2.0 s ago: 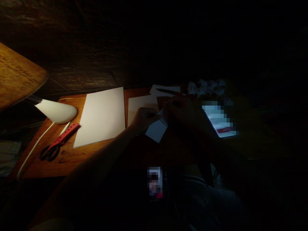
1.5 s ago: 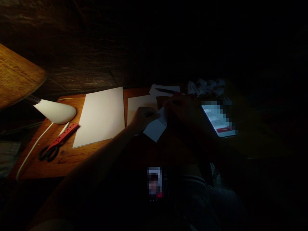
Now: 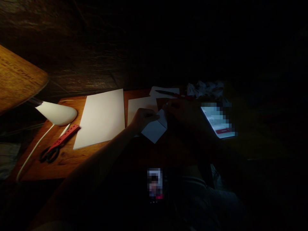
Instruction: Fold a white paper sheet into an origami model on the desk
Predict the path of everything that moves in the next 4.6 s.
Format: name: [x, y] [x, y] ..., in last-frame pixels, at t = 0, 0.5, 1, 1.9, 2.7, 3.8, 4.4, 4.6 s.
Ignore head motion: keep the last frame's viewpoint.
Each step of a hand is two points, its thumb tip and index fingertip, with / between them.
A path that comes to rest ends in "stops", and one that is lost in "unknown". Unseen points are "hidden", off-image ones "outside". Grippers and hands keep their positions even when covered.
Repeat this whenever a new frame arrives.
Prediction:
folded white origami paper: [156, 127] [155, 127] [156, 126] [154, 123] [154, 119] [152, 121] stops
left hand: [160, 117]/[154, 122] [159, 116]/[153, 121] [159, 116]/[153, 120] [157, 113]/[151, 118] [155, 108]/[149, 115] [156, 113]/[153, 112] [156, 113]/[153, 112] [154, 110]/[149, 110]
right hand: [160, 105]/[167, 112] [158, 107]/[167, 114] [159, 106]/[167, 113] [159, 109]/[164, 115] [159, 109]/[164, 114] [158, 116]/[158, 118] [158, 115]/[158, 118] [156, 113]/[158, 117]

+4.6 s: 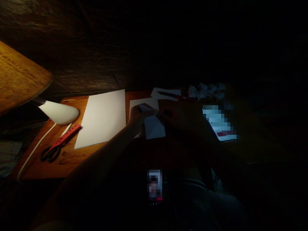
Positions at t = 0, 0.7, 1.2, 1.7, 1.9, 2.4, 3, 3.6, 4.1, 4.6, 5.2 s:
left hand: [156, 111]/[151, 111] [145, 103]/[139, 107] [159, 114]/[154, 113] [158, 114]/[154, 115] [158, 113]/[155, 115] [156, 110]/[151, 111] [157, 111]/[153, 112] [151, 105]/[144, 110] [143, 105]/[140, 106] stops

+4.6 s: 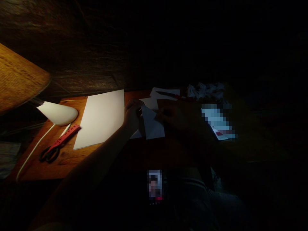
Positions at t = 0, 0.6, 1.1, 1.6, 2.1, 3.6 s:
left hand: [143, 104]/[139, 106] [142, 105]/[138, 106] [156, 112]/[151, 112] [158, 114]/[154, 115] [154, 110]/[151, 112] [143, 104]/[140, 106]

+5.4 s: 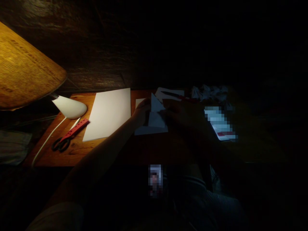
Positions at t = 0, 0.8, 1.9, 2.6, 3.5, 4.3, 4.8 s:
folded white origami paper: [157, 115] [159, 117] [158, 119] [158, 121] [159, 117] [159, 123] [158, 122]
left hand: [153, 106]/[154, 102] [157, 112]/[159, 104] [161, 115]/[161, 108] [159, 114]/[163, 109] [159, 112]/[157, 109] [163, 117]/[161, 111] [161, 111]/[159, 109]
right hand: [162, 112]/[165, 111] [164, 106]/[166, 108] [166, 111]/[164, 105] [168, 109]/[167, 107] [169, 109]/[166, 104] [168, 111]/[161, 108] [158, 116]/[162, 115]

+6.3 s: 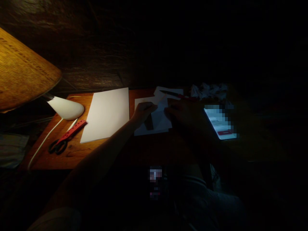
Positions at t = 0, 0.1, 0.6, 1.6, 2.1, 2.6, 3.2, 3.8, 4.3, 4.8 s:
folded white origami paper: [161, 116] [162, 116] [162, 114] [166, 110] [163, 112] [163, 114] [160, 125] [162, 126] stops
right hand: [165, 109]/[170, 114] [165, 108]/[170, 113] [166, 106]/[170, 112] [171, 101]/[175, 108] [167, 104]/[171, 110] [165, 106]/[170, 112] [158, 118]/[161, 119] stops

